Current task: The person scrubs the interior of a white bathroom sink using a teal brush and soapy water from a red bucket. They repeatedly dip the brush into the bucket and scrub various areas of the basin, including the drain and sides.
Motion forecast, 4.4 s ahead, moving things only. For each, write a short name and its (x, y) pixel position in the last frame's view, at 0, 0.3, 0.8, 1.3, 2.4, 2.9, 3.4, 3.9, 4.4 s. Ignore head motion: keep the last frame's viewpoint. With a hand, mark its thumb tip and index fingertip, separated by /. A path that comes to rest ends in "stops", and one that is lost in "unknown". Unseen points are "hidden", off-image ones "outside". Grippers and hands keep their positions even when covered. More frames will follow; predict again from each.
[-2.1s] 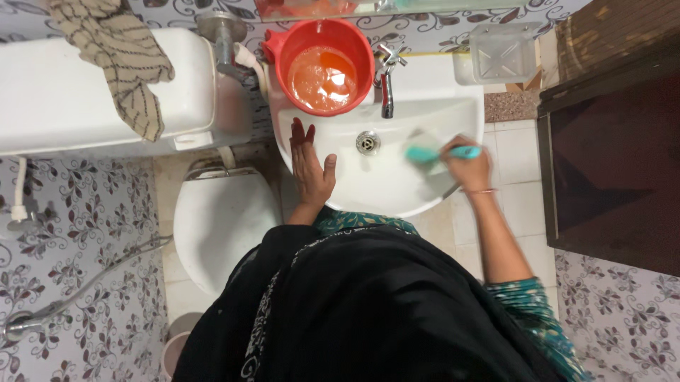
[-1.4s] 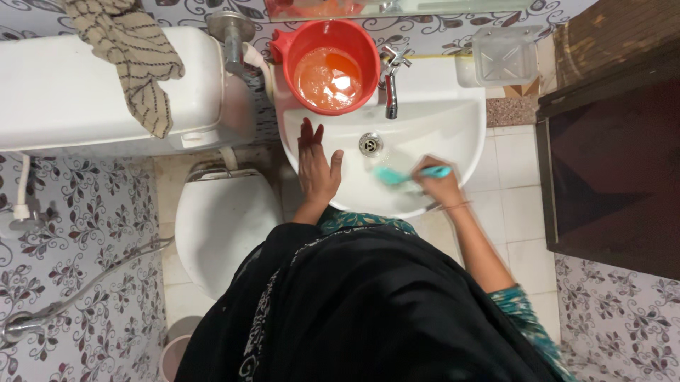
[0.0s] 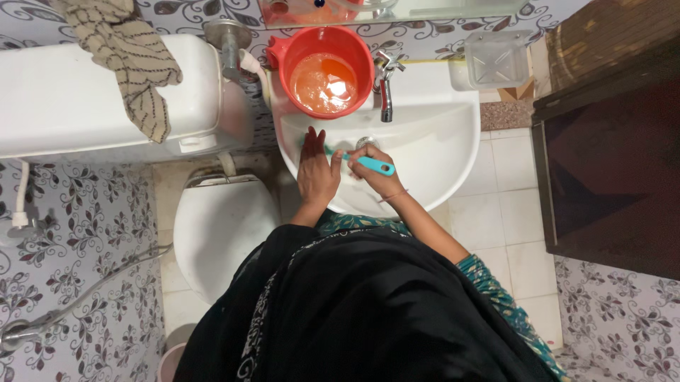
teal scrub brush: (357, 160) (408, 144) (352, 154) (405, 141) (457, 153) (439, 168) (420, 185) (398, 188) (408, 185)
left hand: (341, 151)/(320, 131) (342, 149)/(321, 130) (341, 149)/(320, 130) (342, 148)/(320, 129) (355, 157)/(336, 136) (365, 162)/(342, 142) (367, 158)/(340, 138) (374, 171)/(353, 140) (370, 160)/(340, 136)
right hand: (352, 166)/(355, 161) (408, 151)/(410, 145) (362, 162)/(364, 158) (408, 146)/(408, 141) (458, 159)/(458, 156) (439, 174)/(438, 170) (425, 188)/(423, 185) (401, 192)/(402, 189) (414, 188)/(414, 186)

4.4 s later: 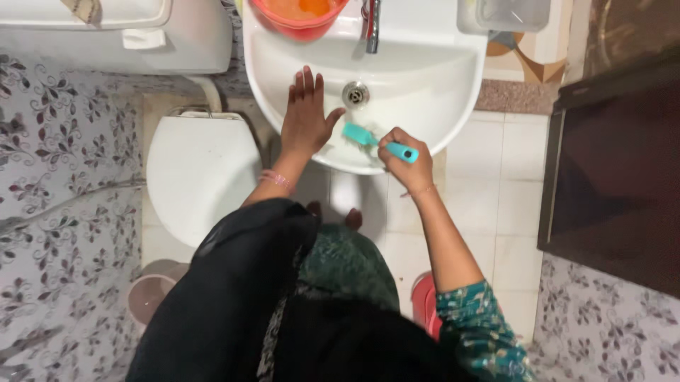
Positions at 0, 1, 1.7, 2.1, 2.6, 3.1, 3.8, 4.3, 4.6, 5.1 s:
teal scrub brush: (380, 143) (380, 140) (426, 107) (403, 122) (408, 119) (396, 127) (422, 112) (432, 111) (371, 133) (410, 111)
right hand: (386, 147)/(386, 146) (383, 143)/(388, 140) (427, 116)/(428, 113) (403, 126)/(405, 122) (407, 117)/(406, 115) (397, 130)/(399, 125) (413, 125)/(416, 118) (428, 122)/(430, 118) (374, 137)/(377, 135) (417, 113)/(425, 116)

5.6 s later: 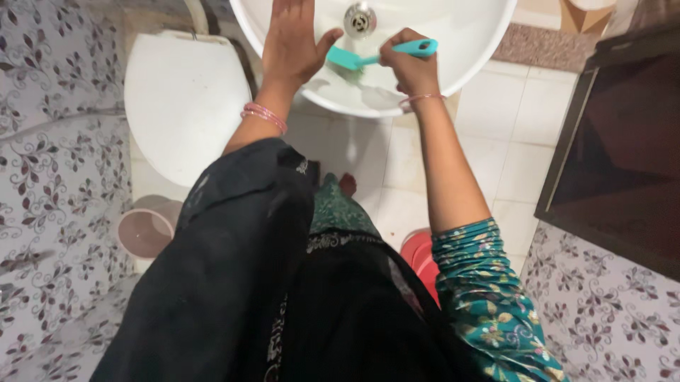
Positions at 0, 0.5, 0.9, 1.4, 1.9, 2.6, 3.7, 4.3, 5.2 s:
teal scrub brush: (381, 56) (365, 59) (368, 62) (358, 58) (365, 54) (385, 45) (313, 7) (323, 29) (415, 42)
right hand: (395, 53)/(396, 51) (374, 63)/(378, 59) (372, 64)/(374, 63) (365, 60)/(367, 54) (373, 58)/(377, 52) (387, 48)/(390, 43) (328, 20)/(328, 13) (331, 36)/(333, 30) (398, 52)/(408, 52)

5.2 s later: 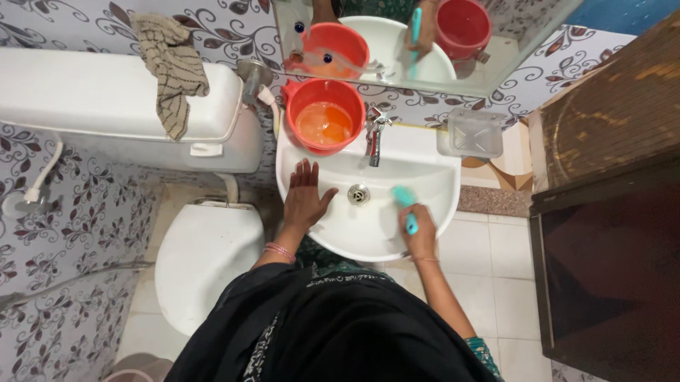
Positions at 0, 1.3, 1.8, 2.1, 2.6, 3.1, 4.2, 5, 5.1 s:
teal scrub brush: (408, 209) (359, 223) (372, 215) (412, 205) (393, 209) (375, 215) (366, 217) (425, 199) (407, 205)
left hand: (336, 190)/(312, 163) (341, 203)/(322, 169) (341, 198)/(319, 167) unknown
right hand: (398, 214)/(404, 215) (362, 226)/(364, 224) (378, 213)/(380, 212) (406, 206)/(408, 206) (390, 213)/(392, 210) (377, 216)/(379, 214) (374, 216)/(375, 215) (421, 197)/(420, 197) (409, 201)/(409, 200)

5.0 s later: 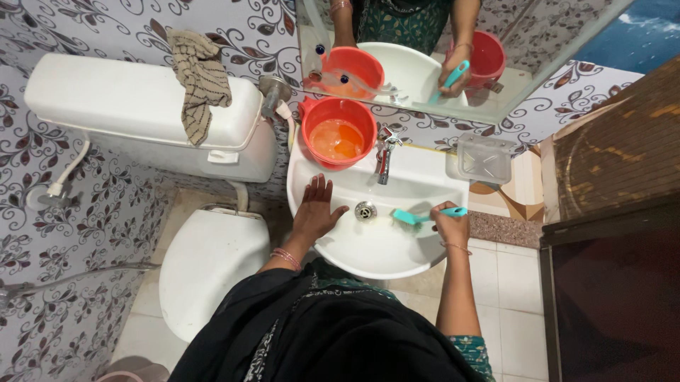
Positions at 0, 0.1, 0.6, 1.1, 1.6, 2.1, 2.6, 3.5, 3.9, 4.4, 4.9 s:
teal scrub brush: (430, 216) (413, 221) (437, 211) (442, 213) (401, 218) (395, 222) (367, 223) (413, 217) (416, 219) (388, 221) (367, 221)
right hand: (427, 214)/(426, 214) (415, 217)/(415, 216) (433, 211)/(432, 213) (439, 216)/(439, 214) (399, 219)/(400, 219) (397, 222)/(397, 220) (374, 225)/(375, 222) (410, 219)/(410, 218) (416, 218)/(415, 217) (391, 222)/(390, 219) (371, 225)/(372, 222)

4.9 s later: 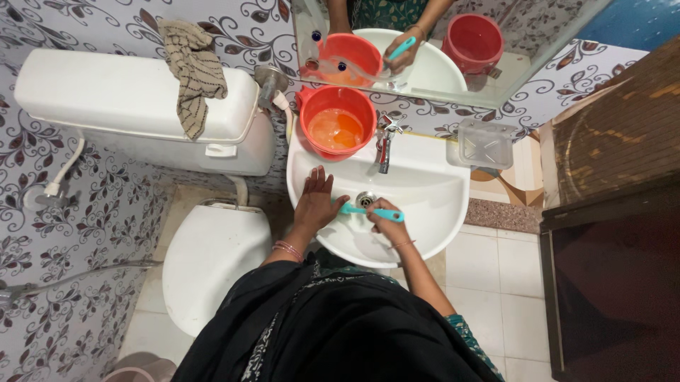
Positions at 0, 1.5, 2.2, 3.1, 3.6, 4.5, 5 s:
teal scrub brush: (370, 211) (428, 197) (398, 218) (425, 231) (384, 221) (410, 172) (439, 171)
right hand: (374, 215)/(375, 212) (429, 203)/(429, 201) (400, 221)/(400, 220) (421, 233)/(422, 233) (387, 224)/(387, 223) (410, 177)/(416, 179) (427, 177)/(432, 179)

